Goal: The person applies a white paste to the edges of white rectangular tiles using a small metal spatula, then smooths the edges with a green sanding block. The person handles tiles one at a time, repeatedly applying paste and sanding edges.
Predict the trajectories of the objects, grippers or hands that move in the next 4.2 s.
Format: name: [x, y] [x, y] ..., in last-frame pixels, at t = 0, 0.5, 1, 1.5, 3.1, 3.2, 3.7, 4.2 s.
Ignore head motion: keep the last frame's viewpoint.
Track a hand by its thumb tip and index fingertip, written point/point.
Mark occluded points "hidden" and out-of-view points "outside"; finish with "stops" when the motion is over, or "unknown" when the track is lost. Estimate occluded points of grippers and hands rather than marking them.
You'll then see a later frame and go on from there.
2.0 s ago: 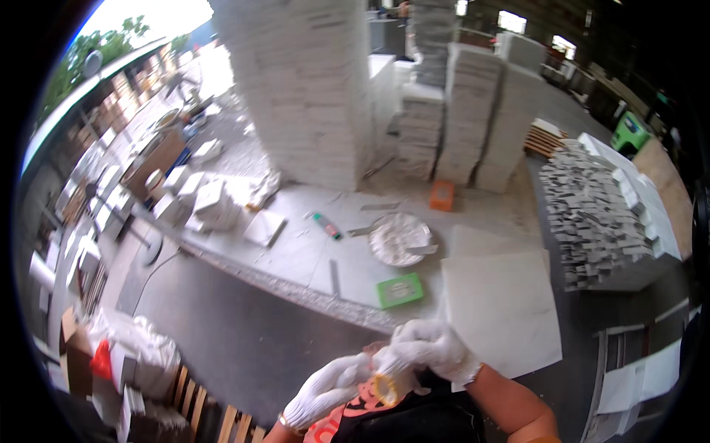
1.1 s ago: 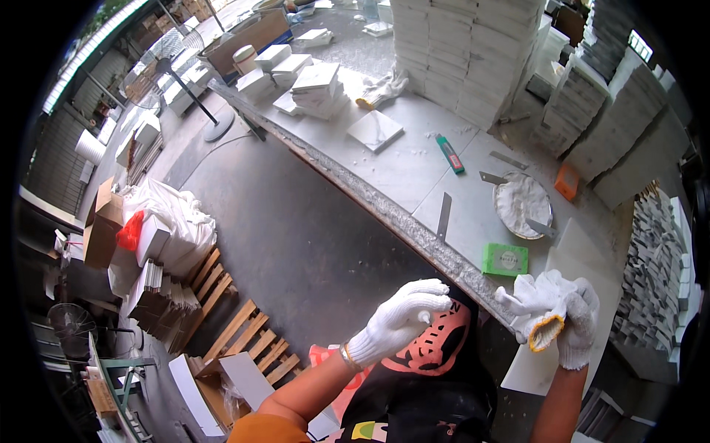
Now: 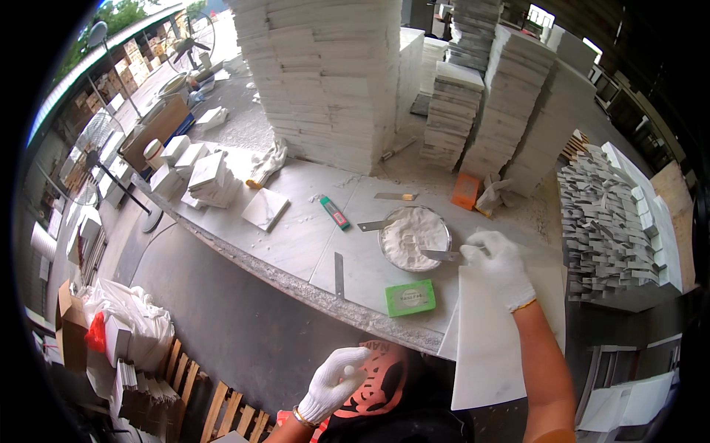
flat metal spatula blade: [440, 255] [435, 255] [434, 255] [435, 256] [501, 285] [552, 311] [571, 367] [558, 368]
small white glue bottle with nozzle: [351, 371] [369, 378] [377, 380] [375, 380] [377, 382] [388, 383] [435, 381] [447, 378]
left hand: [361, 377]/[363, 356] [380, 384]/[383, 363] [387, 385]/[391, 365] [388, 387]/[390, 366] [390, 391]/[397, 364] [398, 393]/[407, 367] [441, 392]/[452, 367] [453, 389]/[462, 365]
right hand: [468, 250]/[473, 239] [447, 257]/[447, 249] [449, 256]/[444, 251] [450, 257]/[444, 255] [517, 292]/[508, 289] [563, 319]/[555, 316] [578, 379]/[574, 374] [564, 380]/[562, 375]

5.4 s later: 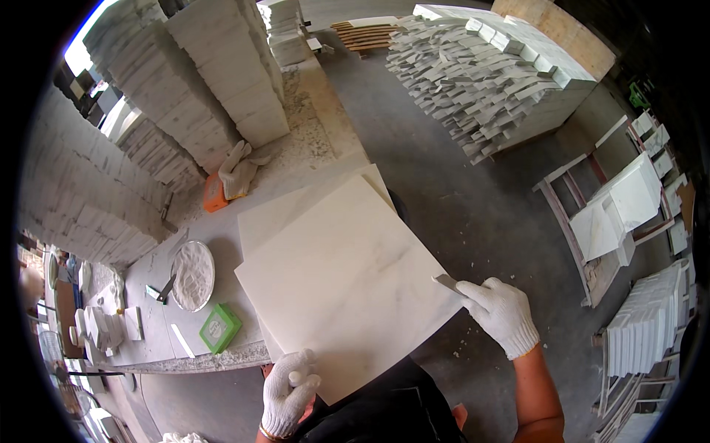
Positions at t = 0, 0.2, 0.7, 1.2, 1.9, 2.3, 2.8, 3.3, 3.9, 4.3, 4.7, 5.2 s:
flat metal spatula blade: [448, 282] [451, 282] [449, 287] [443, 283] [448, 316] [423, 330] [420, 329] [420, 330] [418, 330] [418, 330] [418, 331] [439, 330]
small white glue bottle with nozzle: [296, 377] [296, 377] [304, 369] [344, 338] [401, 288] [409, 283] [408, 284] [403, 285] [405, 285] [406, 285] [408, 285] hidden
right hand: [469, 301]/[465, 285] [471, 302]/[468, 286] [470, 304]/[465, 292] [466, 302]/[461, 288] [464, 334]/[461, 318] [442, 351]/[441, 335] [438, 351]/[436, 335] [439, 350]/[436, 335] [438, 350]/[435, 336] [438, 351]/[435, 336] [438, 350]/[436, 336] [459, 338]/[459, 322]

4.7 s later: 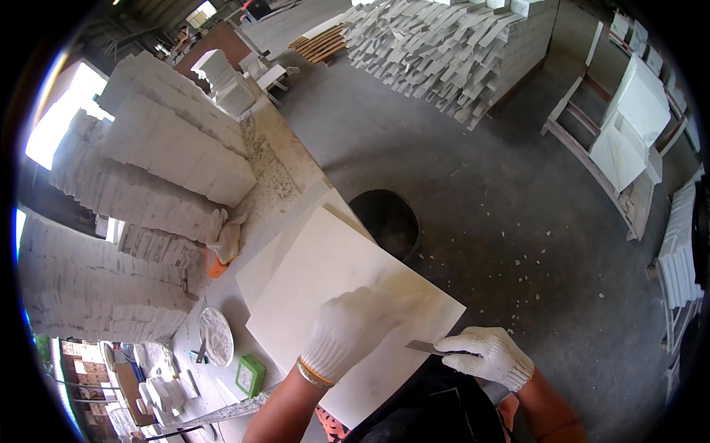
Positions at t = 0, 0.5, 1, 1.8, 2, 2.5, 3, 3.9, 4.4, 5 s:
flat metal spatula blade: [422, 347] [441, 344] [407, 278] [414, 235] [420, 263] [431, 339] [364, 340] [495, 293] [459, 314] [433, 305]
left hand: [389, 321]/[393, 305] [346, 335]/[341, 307] [302, 341]/[301, 316] [301, 382]/[306, 358] [304, 400]/[308, 378] [306, 433]/[309, 414] [301, 435]/[297, 418] [291, 436]/[297, 410] [313, 422]/[318, 407] [322, 363]/[320, 343]
right hand: [447, 363]/[442, 348] [464, 349]/[462, 331] [427, 274]/[422, 283] [430, 232]/[420, 240] [433, 253]/[424, 251] [439, 329]/[436, 328] [375, 341]/[370, 343] [503, 301]/[499, 299] [477, 318]/[476, 307] [445, 293]/[449, 293]

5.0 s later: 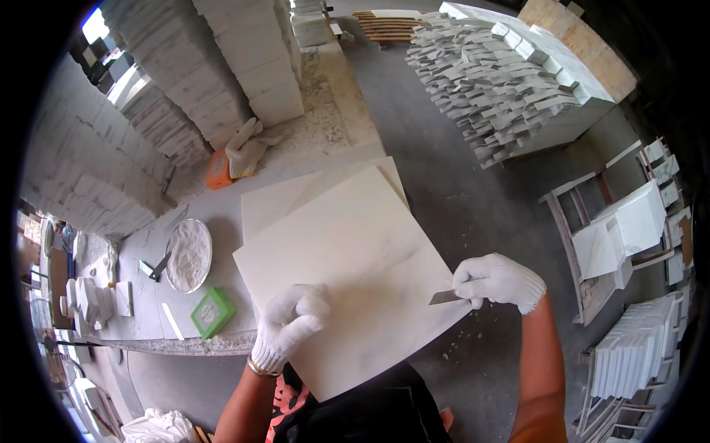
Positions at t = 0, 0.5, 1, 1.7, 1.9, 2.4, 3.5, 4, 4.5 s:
flat metal spatula blade: [445, 297] [440, 245] [433, 270] [439, 277] [445, 279] [437, 275] hidden [442, 266] [439, 284]
left hand: [324, 321]/[322, 300] [324, 320]/[322, 299] [323, 321]/[322, 296] [323, 322]/[321, 297] [324, 321]/[323, 300] [326, 322]/[323, 304] [307, 315]/[307, 285] [309, 318]/[313, 294] [309, 318]/[311, 292]
right hand: [462, 289]/[462, 291] [457, 249]/[454, 250] [455, 272]/[443, 260] [460, 278]/[445, 269] [465, 278]/[450, 267] [462, 279]/[448, 267] [472, 267]/[462, 266] [460, 268]/[455, 263] [461, 280]/[446, 272]

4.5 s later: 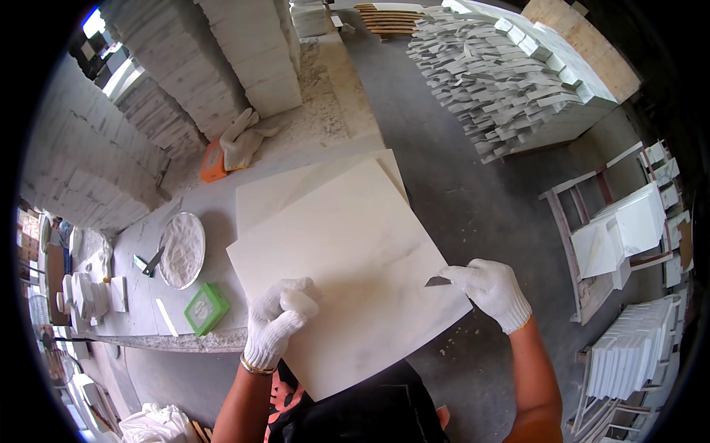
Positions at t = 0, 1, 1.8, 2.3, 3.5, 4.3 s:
flat metal spatula blade: [438, 281] [438, 285] [388, 366] [441, 271] [437, 268] [468, 295]
large white marble tile: [348, 277] [348, 277] [348, 277] [348, 277] [342, 281] [366, 279]
left hand: [304, 317]/[306, 288] [305, 317]/[307, 290] [304, 314]/[305, 282] [302, 315]/[303, 282] [279, 399]/[287, 376] [260, 404]/[269, 392]
right hand: [461, 278]/[446, 270] [464, 279]/[444, 273] [414, 360]/[411, 357] [462, 271]/[458, 264] [458, 269]/[449, 260] [483, 294]/[477, 288]

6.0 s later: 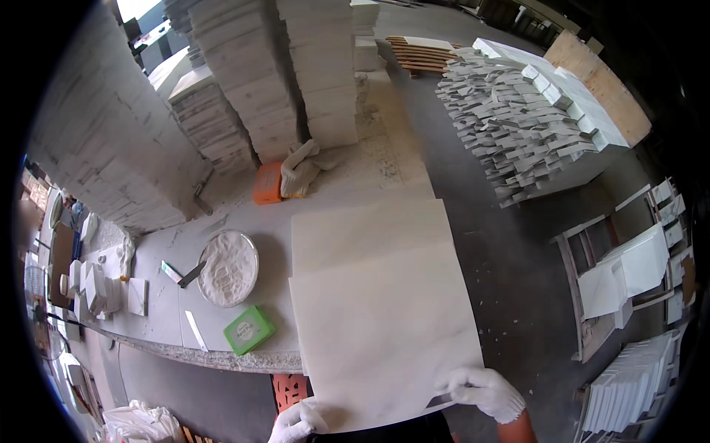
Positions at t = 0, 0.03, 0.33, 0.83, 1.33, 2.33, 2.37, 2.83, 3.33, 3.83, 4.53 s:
flat metal spatula blade: [439, 401] [432, 403] [456, 243] [457, 324] [489, 366] [460, 359] [460, 364] [464, 398] [477, 370] [477, 351] [396, 311]
large white marble tile: [383, 338] [384, 337] [382, 334] [384, 332] [386, 333] [387, 332] [388, 332] [386, 332] [392, 337] [396, 326] [386, 326]
small white glue bottle with nozzle: hidden hidden hidden [295, 416] [292, 415] [289, 417] [288, 417] [289, 414] [301, 415] [312, 404] [301, 414]
left hand: [316, 420]/[324, 412] [316, 418]/[325, 411] [310, 418]/[319, 410] [302, 419]/[316, 405] [297, 418]/[313, 412] [292, 418]/[304, 392] [292, 419]/[304, 391] [293, 417]/[306, 391] [298, 419]/[317, 397] [309, 407]/[328, 387] [299, 423]/[316, 416]
right hand: [461, 384]/[459, 384] [449, 391]/[446, 392] [474, 244]/[467, 243] [468, 318]/[466, 320] [500, 365]/[495, 362] [478, 364]/[472, 356] [478, 367]/[472, 360] [482, 395]/[476, 388] [483, 368]/[485, 374] [488, 351]/[492, 356] [402, 306]/[389, 306]

